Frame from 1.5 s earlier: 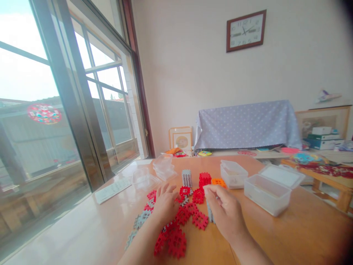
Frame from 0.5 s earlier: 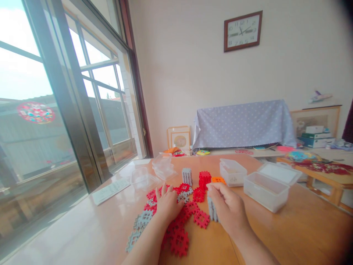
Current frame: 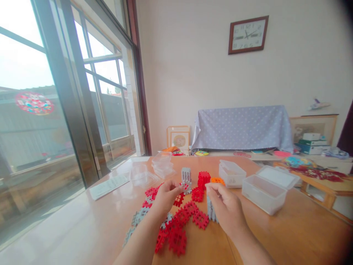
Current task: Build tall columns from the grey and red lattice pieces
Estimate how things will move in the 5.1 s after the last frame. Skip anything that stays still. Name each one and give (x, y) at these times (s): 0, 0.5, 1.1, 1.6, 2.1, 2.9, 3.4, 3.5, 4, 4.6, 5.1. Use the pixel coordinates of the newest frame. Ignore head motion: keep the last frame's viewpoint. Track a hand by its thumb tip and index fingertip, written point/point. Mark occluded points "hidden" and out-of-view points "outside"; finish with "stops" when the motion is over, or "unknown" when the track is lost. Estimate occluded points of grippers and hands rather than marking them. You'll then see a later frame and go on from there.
grey lattice piece: (185, 187) (176, 184) (196, 202) (199, 201) (203, 201) (214, 194) stops
grey lattice piece: hidden hidden hidden hidden hidden hidden hidden (188, 190) (187, 195) (185, 197) (184, 198)
left hand: (183, 188)/(180, 191) (179, 184)/(174, 189) (192, 191)/(193, 194) (194, 194)/(195, 194) (194, 192)/(194, 192) (202, 199)/(204, 194) (185, 195)/(187, 190) (186, 199)/(188, 191) (187, 198)/(187, 194) (182, 199)/(179, 198) (180, 202)/(181, 197)
right hand: (209, 190)/(205, 190) (199, 195)/(196, 193) (200, 194)/(197, 193) (208, 206)/(202, 185) (210, 208)/(204, 189) (218, 201)/(216, 186) (222, 188)/(221, 181) stops

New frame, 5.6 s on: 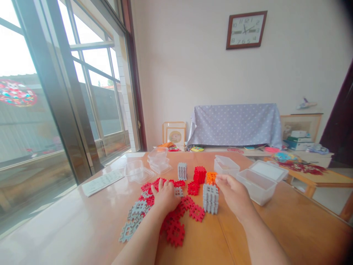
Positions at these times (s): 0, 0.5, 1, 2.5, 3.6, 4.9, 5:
grey lattice piece: (179, 191) (180, 183) (196, 199) (211, 184) hidden (206, 189) (206, 189)
left hand: (177, 198)/(175, 189) (175, 185)/(177, 181) (192, 190)/(191, 182) (195, 190)/(198, 186) (156, 170)/(158, 173) (155, 173)/(157, 175) (162, 175)/(165, 177)
right hand: (217, 179)/(216, 177) (219, 177)/(218, 175) (203, 190)/(199, 181) (216, 192)/(213, 179) (197, 194)/(193, 191) (174, 192)/(175, 199) (176, 189)/(178, 196)

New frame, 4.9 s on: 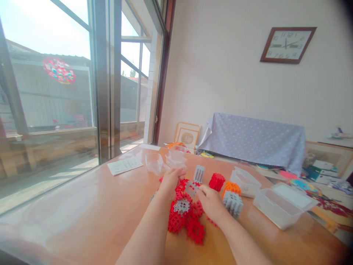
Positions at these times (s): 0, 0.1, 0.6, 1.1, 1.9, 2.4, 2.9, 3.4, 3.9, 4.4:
grey lattice piece: (191, 188) (196, 186) (206, 184) (211, 192) (217, 192) (219, 194) (235, 193) stops
left hand: (183, 168)/(182, 170) (191, 172)/(192, 174) (203, 186)/(200, 182) (207, 190)/(206, 187) (210, 192)/(210, 185) (213, 193)/(212, 187) (206, 184)/(204, 182) (203, 182)/(201, 180) (181, 169)/(180, 169) (179, 169)/(178, 169)
right hand: (198, 190)/(198, 198) (202, 188)/(201, 196) (212, 188)/(208, 192) (214, 203)/(214, 184) (220, 204)/(222, 184) (223, 205)/(221, 187) (244, 200)/(241, 188) (242, 200)/(239, 187) (201, 203)/(198, 200) (185, 208)/(184, 201)

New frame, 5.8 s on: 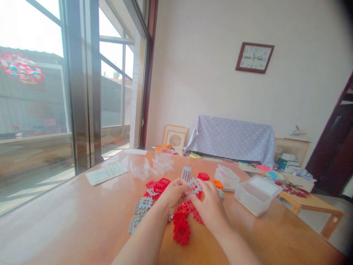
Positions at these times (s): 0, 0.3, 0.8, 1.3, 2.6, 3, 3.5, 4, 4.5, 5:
grey lattice piece: (195, 186) (206, 184) (218, 187) (217, 191) (217, 191) (217, 191) (217, 191) hidden hidden hidden
grey lattice piece: hidden hidden (172, 212) (172, 212) (176, 198) (187, 194) (191, 190) (205, 185) (220, 187) (218, 188)
left hand: (193, 187)/(186, 186) (193, 184)/(190, 185) (187, 180)/(183, 182) (182, 177)/(179, 178) (170, 173)/(169, 174) (189, 187)/(188, 189) (188, 184)/(185, 184) (187, 181)/(187, 183) (187, 180)/(185, 183) (193, 180)/(198, 183)
right hand: (193, 194)/(196, 180) (207, 191)/(208, 179) (223, 194)/(219, 184) (222, 190)/(219, 181) (179, 192)/(182, 202) (192, 187)/(189, 194) (195, 199)/(196, 182) (209, 194)/(212, 181) (225, 194)/(224, 185) (233, 191)/(227, 190)

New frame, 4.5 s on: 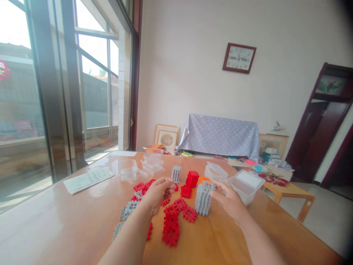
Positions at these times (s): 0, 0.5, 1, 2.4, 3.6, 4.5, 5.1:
left hand: (175, 181)/(173, 184) (180, 180)/(186, 183) (190, 183)/(200, 184) (186, 182)/(197, 184) (151, 179)/(149, 186) (151, 190)/(150, 189) (184, 187)/(177, 186)
right hand: (213, 192)/(212, 182) (220, 188)/(214, 188) (220, 191)/(215, 198) (220, 194)/(219, 204) (185, 202)/(184, 213) (187, 201)/(185, 213) (193, 192)/(188, 195)

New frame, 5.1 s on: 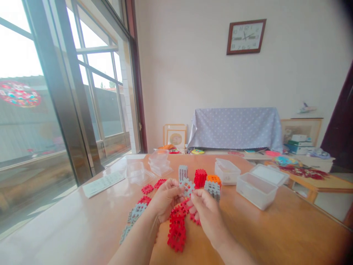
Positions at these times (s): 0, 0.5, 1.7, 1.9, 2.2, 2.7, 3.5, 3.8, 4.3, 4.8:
grey lattice piece: (187, 187) (190, 187) (212, 182) (212, 184) stops
grey lattice piece: hidden hidden hidden hidden hidden (133, 229) (138, 224) (146, 211) (173, 195) (177, 186)
left hand: (184, 189)/(178, 188) (183, 188)/(181, 189) (176, 182)/(176, 183) (176, 182)/(176, 183) (164, 176)/(164, 177) (127, 175)/(128, 176) (122, 178)/(123, 178) (129, 176)/(131, 176) (171, 185)/(170, 188) (174, 186)/(171, 187)
right hand: (194, 194)/(190, 197) (195, 198)/(198, 180) (219, 189)/(217, 178) (219, 189)/(218, 178) (221, 181)/(220, 175) (164, 226)/(160, 217) (137, 235)/(137, 222) (157, 205)/(156, 209) (177, 185)/(173, 188) (182, 196)/(187, 180)

